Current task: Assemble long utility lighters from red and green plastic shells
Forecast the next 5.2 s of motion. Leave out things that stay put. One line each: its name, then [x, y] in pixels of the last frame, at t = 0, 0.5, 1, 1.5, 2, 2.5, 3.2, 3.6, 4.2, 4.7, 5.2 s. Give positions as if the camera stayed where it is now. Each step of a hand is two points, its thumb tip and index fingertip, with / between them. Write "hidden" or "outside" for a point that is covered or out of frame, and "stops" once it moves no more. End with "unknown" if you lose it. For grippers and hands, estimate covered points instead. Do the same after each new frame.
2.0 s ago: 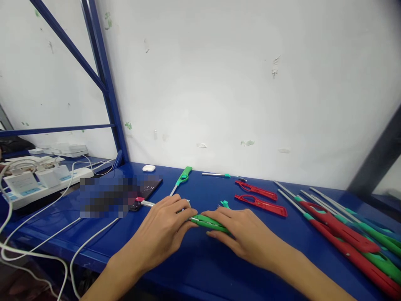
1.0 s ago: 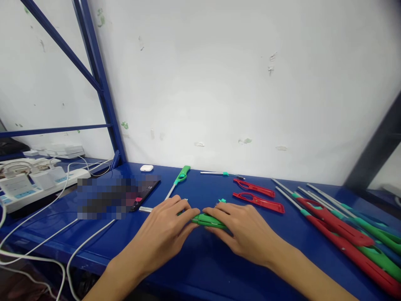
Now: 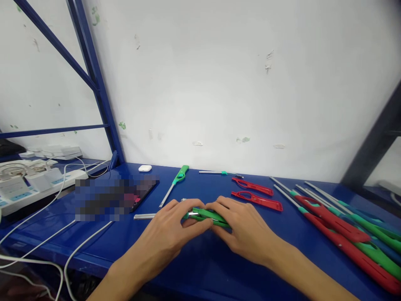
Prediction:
green long utility lighter: [200, 214] [200, 215] [200, 214] [203, 219] [204, 219] [204, 221] [204, 225] [201, 220] [199, 216] [199, 217] [203, 222]
left hand: [191, 218]/[211, 220] [181, 220]/[213, 222] [181, 222]/[212, 223] [185, 221]/[214, 212] [186, 222]/[209, 217] [196, 224]/[208, 214] [198, 227]/[209, 219] [197, 224]/[208, 212] [187, 219]/[210, 221] [185, 221]/[207, 223] [194, 226]/[208, 228]
right hand: [212, 223]/[205, 215] [211, 224]/[204, 216] [210, 224]/[205, 217] [208, 224]/[207, 220] [208, 225]/[205, 216] [209, 227]/[205, 216] [208, 231]/[207, 227] [210, 228]/[203, 221] [215, 219]/[206, 226] [214, 224]/[202, 222] [216, 230]/[204, 237]

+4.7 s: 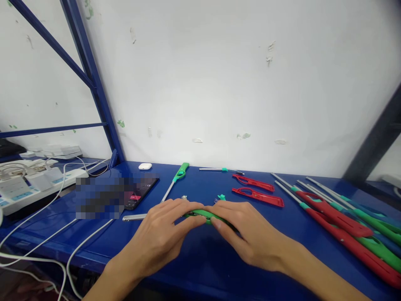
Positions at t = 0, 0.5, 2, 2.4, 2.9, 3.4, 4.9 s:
green long utility lighter: [199, 214] [203, 219] [204, 220] [202, 218] [204, 223] [198, 218] [199, 219]
left hand: [185, 218]/[207, 220] [194, 223]/[208, 225] [197, 223]/[208, 213] [196, 224]/[206, 208] [198, 225]/[211, 217] [193, 225]/[198, 208] [186, 221]/[194, 220]
right hand: [214, 221]/[202, 219] [216, 227]/[204, 234] [214, 229]/[206, 229] [212, 225]/[210, 221] [211, 226]/[216, 229] [213, 223]/[212, 219] [209, 227]/[208, 217]

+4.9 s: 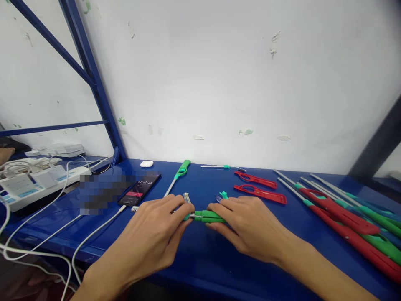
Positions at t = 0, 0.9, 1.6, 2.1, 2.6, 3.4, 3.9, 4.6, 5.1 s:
left hand: [187, 218]/[195, 216] [183, 210]/[190, 217] [176, 208]/[189, 214] [188, 217]/[194, 214] [189, 213]/[194, 213] [182, 209]/[199, 206] [182, 208]/[200, 205] [197, 217]/[205, 208] [194, 215]/[200, 219]
right hand: [210, 224]/[209, 214] [210, 222]/[211, 215] [211, 221]/[213, 216] [211, 220]/[216, 219] [212, 217]/[215, 214] [212, 216]/[216, 215] [212, 216]/[215, 213] [212, 220]/[214, 212] [208, 222]/[212, 216]

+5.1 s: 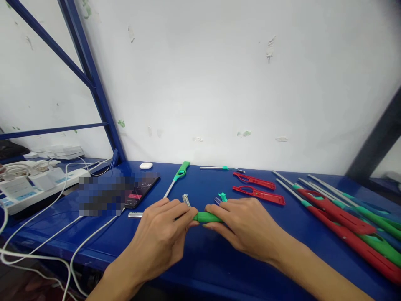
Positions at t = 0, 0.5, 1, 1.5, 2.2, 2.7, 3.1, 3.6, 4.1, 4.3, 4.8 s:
green long utility lighter: [200, 217] [200, 212] [200, 216] [205, 222] [206, 223] [197, 205] [222, 176] [225, 177] [221, 178] [218, 178] [205, 187]
left hand: [194, 216]/[199, 221] [180, 218]/[185, 200] [192, 217]/[198, 214] [196, 219]/[202, 224] [195, 220]/[205, 224] [182, 201]/[195, 194] [168, 194]/[186, 186] [177, 201]/[193, 196] [177, 199]/[191, 198] [178, 199]/[191, 198] [189, 206]/[205, 197]
right hand: [207, 224]/[211, 217] [211, 218]/[216, 215] [210, 221]/[217, 223] [212, 222]/[221, 232] [213, 225]/[219, 233] [214, 222]/[199, 208] [225, 183]/[223, 170] [226, 183]/[231, 180] [223, 184]/[228, 181] [221, 191]/[223, 176] [225, 213]/[211, 183]

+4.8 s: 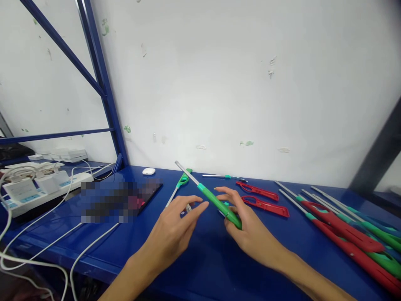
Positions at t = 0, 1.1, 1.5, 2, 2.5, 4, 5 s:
green long utility lighter: [210, 196] [198, 210] [223, 189] [220, 188] [224, 187] [200, 237] [199, 240]
screwdriver with purple and red handle: [233, 220] [233, 220] [233, 220] [233, 220] [233, 220] [227, 216] [237, 195]
left hand: [194, 215]/[210, 206] [210, 231]/[219, 228] [205, 225]/[216, 216] [204, 226]/[215, 220] [183, 211]/[196, 206] [193, 214]/[193, 223] [214, 228]/[219, 235]
right hand: [230, 224]/[216, 191] [220, 244]/[203, 203] [233, 213]/[227, 184] [233, 211]/[227, 185] [234, 208]/[228, 184] [230, 207]/[229, 205] [233, 193]/[229, 179]

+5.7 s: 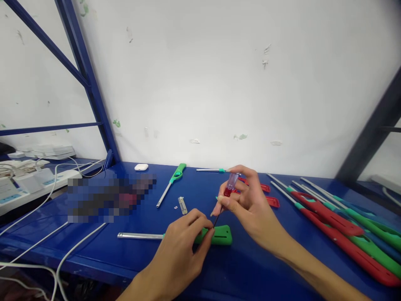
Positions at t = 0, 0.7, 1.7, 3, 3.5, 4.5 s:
green long utility lighter: [197, 237] [186, 237] [174, 238] [176, 238] [171, 242] [171, 242]
screwdriver with purple and red handle: [226, 196] [222, 206] [226, 208] stops
left hand: [210, 229]/[215, 236] [210, 230]/[215, 234] [219, 227]/[225, 231] [220, 231]/[228, 233] [217, 242]/[228, 233] [216, 242]/[229, 235]
right hand: [221, 196]/[226, 174] [220, 211]/[221, 193] [227, 201]/[220, 191] [216, 202]/[214, 200] [220, 199]/[209, 195] [221, 198]/[214, 196]

